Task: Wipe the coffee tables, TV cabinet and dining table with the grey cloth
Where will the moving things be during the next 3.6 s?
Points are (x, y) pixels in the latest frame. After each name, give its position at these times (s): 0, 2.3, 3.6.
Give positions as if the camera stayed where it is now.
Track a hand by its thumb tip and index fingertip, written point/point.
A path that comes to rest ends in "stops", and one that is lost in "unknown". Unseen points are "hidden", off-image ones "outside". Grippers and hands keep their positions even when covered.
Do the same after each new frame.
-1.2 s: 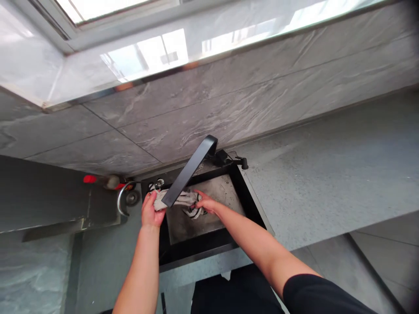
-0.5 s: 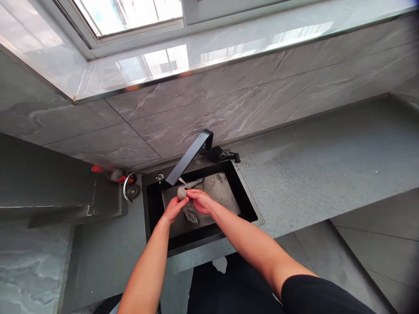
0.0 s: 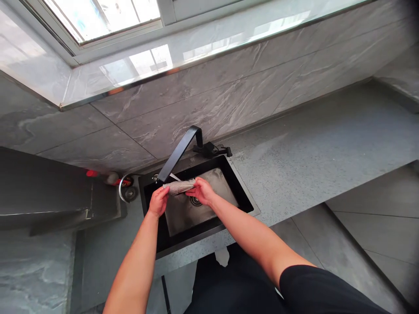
grey cloth with dark stripes: (179, 187) (185, 187) (189, 189)
left hand: (170, 187)/(171, 186) (178, 183)/(173, 182) (184, 179)/(185, 182)

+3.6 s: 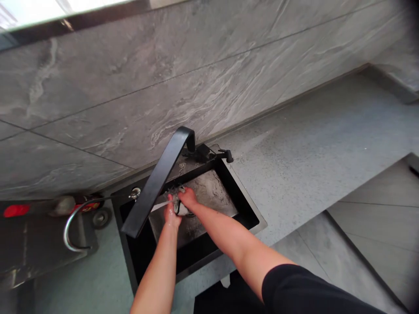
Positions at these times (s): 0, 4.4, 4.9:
right hand: (176, 192)/(180, 193) (170, 194)/(170, 192) (209, 167)/(199, 159)

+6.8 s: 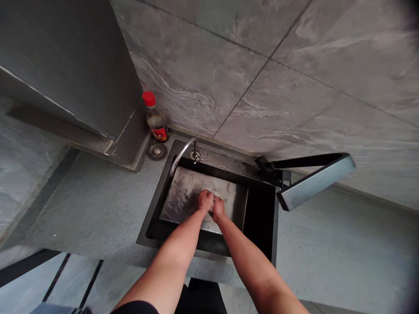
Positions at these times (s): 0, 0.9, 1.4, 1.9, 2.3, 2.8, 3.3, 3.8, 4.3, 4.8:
left hand: (209, 194)/(212, 197) outside unknown

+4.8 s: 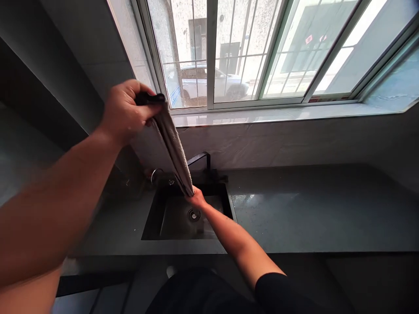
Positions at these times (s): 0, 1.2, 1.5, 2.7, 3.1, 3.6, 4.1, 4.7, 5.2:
grey cloth with dark stripes: (174, 147) (194, 182) (192, 195) (183, 196) (189, 200) (194, 205) (190, 198) stops
left hand: (163, 108)/(156, 99) (192, 183)/(189, 184) (195, 187)/(196, 179) (178, 190)/(172, 181) (183, 200)/(188, 200) (186, 203)/(187, 190) (186, 188)/(190, 192) (185, 205)/(189, 203) (184, 196)/(183, 185)
right hand: (185, 197)/(187, 193) (205, 186)/(202, 182) (194, 207)/(193, 194) (192, 188)/(178, 193) (193, 210)/(192, 204) (196, 210)/(192, 196) (190, 197)/(186, 204) (198, 202)/(196, 200) (188, 195)/(188, 196)

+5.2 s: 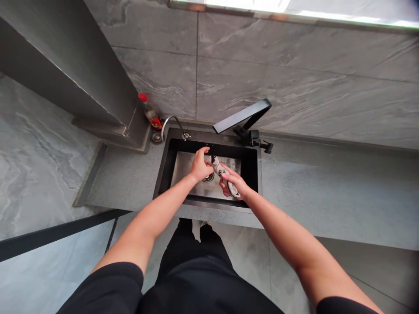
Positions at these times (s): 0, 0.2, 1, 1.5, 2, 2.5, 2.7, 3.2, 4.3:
grey cloth with dark stripes: (223, 175) (230, 174) (223, 177) (210, 173) (211, 179) (231, 226) (226, 201) (226, 178) (206, 178)
left hand: (211, 167)/(210, 151) (213, 173)/(223, 169) (213, 169)/(217, 171) (203, 181)/(208, 177) (200, 175)/(205, 164) (218, 220)/(229, 214) (209, 185)/(219, 191) (230, 188)/(223, 182) (207, 179)/(206, 173)
right hand: (222, 172)/(217, 168) (236, 172)/(226, 187) (219, 186)/(220, 181) (212, 178)/(211, 167) (208, 185)/(211, 186) unknown

